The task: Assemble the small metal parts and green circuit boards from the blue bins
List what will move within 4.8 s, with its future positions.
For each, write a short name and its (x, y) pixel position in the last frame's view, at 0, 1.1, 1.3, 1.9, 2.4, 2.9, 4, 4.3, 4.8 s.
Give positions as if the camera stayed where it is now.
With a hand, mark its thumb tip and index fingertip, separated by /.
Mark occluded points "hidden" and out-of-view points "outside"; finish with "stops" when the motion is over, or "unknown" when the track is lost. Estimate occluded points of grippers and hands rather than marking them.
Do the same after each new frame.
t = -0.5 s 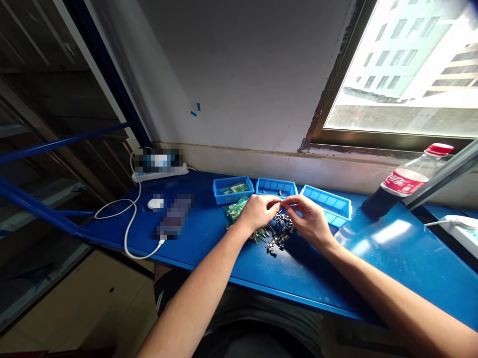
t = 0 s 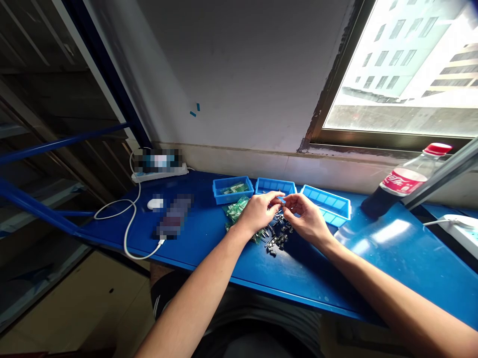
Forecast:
left hand: (280, 206)/(287, 197) (278, 205)/(283, 196) (280, 203)/(280, 193) (281, 203)/(282, 192) (274, 194)/(277, 190) (274, 194)/(277, 190) (282, 202)/(278, 184) (282, 203)/(279, 186) (281, 208)/(290, 195)
right hand: (282, 208)/(283, 202) (283, 206)/(285, 203) (285, 205)/(287, 200) (286, 202)/(288, 202) (271, 219)/(264, 219) (270, 225)/(262, 226) (288, 204)/(292, 191) (287, 203)/(289, 195) (293, 198)/(301, 179)

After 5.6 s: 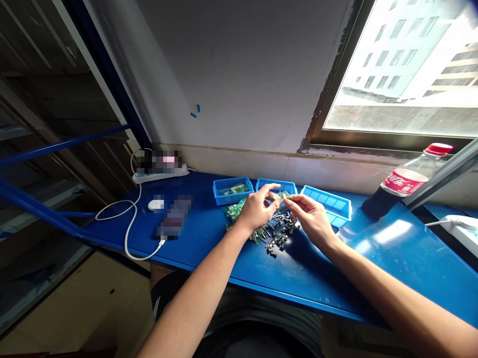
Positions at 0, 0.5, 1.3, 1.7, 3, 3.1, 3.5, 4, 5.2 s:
left hand: (282, 201)/(283, 188) (285, 204)/(288, 197) (281, 199)/(283, 192) (279, 198)/(282, 193) (244, 191)/(250, 189) (247, 192)/(251, 191) (253, 190)/(251, 191) (276, 202)/(280, 201) (281, 208)/(273, 205)
right hand: (287, 202)/(285, 201) (298, 195)/(289, 191) (291, 199)/(290, 196) (285, 204)/(286, 195) (274, 218)/(271, 218) (271, 222)/(268, 222) (269, 227)/(266, 230) (278, 216)/(275, 216) (282, 207)/(282, 206)

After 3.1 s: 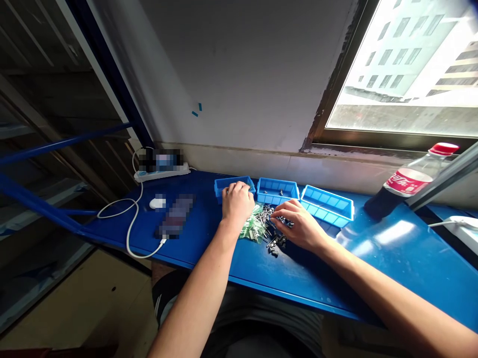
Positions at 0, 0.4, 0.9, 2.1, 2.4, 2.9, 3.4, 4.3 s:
left hand: (248, 191)/(252, 190) (255, 189)/(252, 189) (277, 201)/(282, 200) (283, 207)/(275, 204) (286, 206)/(278, 201) (287, 202)/(286, 200) (289, 201)/(284, 201) (282, 200)/(279, 198)
right hand: (273, 221)/(269, 221) (271, 226)/(268, 229) (279, 215)/(276, 215) (284, 206)/(284, 205) (289, 202)/(292, 207) (285, 206)/(282, 206) stops

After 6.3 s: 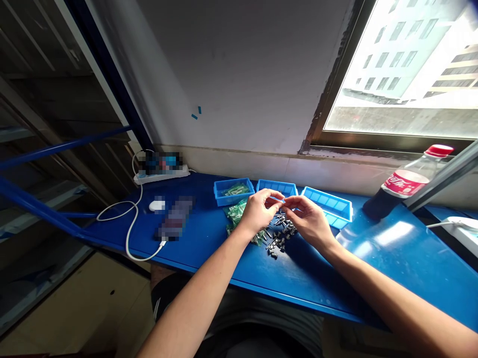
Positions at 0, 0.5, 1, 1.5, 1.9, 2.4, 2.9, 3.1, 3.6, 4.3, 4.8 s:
left hand: (282, 204)/(284, 200) (281, 204)/(291, 198) (283, 208)/(290, 200) (282, 207)/(286, 192) (286, 207)/(289, 208) (278, 208)/(286, 205) (284, 206)/(287, 209) (282, 207)/(288, 206) (282, 206)/(284, 194) (279, 200)/(277, 184) (278, 197)/(268, 182)
right hand: (283, 208)/(284, 204) (285, 208)/(285, 201) (286, 205)/(286, 203) (285, 208)/(285, 203) (284, 210)/(284, 207) (282, 209)/(284, 205) (284, 209)/(284, 206) (284, 209)/(283, 207) (284, 207)/(290, 195) stops

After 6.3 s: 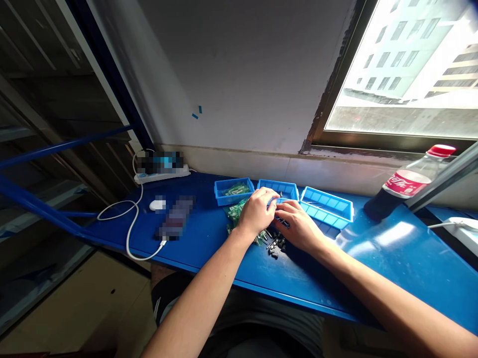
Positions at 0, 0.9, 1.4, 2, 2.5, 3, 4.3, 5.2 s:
left hand: (274, 201)/(282, 198) (280, 204)/(285, 201) (282, 206)/(283, 203) (284, 203)/(283, 191) (285, 202)/(286, 200) (287, 204)/(281, 204) (285, 203)/(283, 202) (281, 220)/(285, 218)
right hand: (274, 222)/(266, 220) (285, 209)/(283, 209) (285, 206)/(283, 205) (289, 203)/(286, 206) (285, 206)/(280, 207) (282, 209)/(278, 210) (283, 208)/(279, 210) (294, 198)/(289, 201)

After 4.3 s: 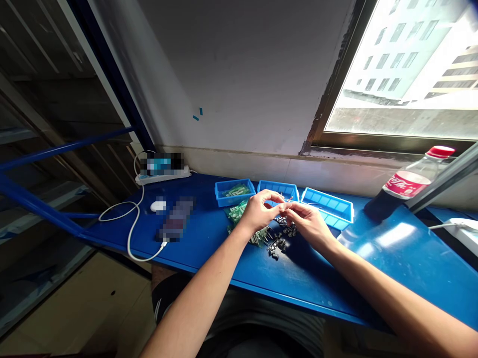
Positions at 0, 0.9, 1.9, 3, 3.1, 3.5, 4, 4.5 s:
left hand: (285, 204)/(284, 203) (282, 221)/(286, 219) (281, 222)/(282, 219) (281, 207)/(287, 193) (280, 207)/(287, 193) (281, 210)/(289, 196) (280, 210)/(289, 197) (287, 207)/(288, 206)
right hand: (284, 209)/(280, 211) (295, 199)/(289, 202) (288, 207)/(282, 210) (283, 209)/(284, 206) stops

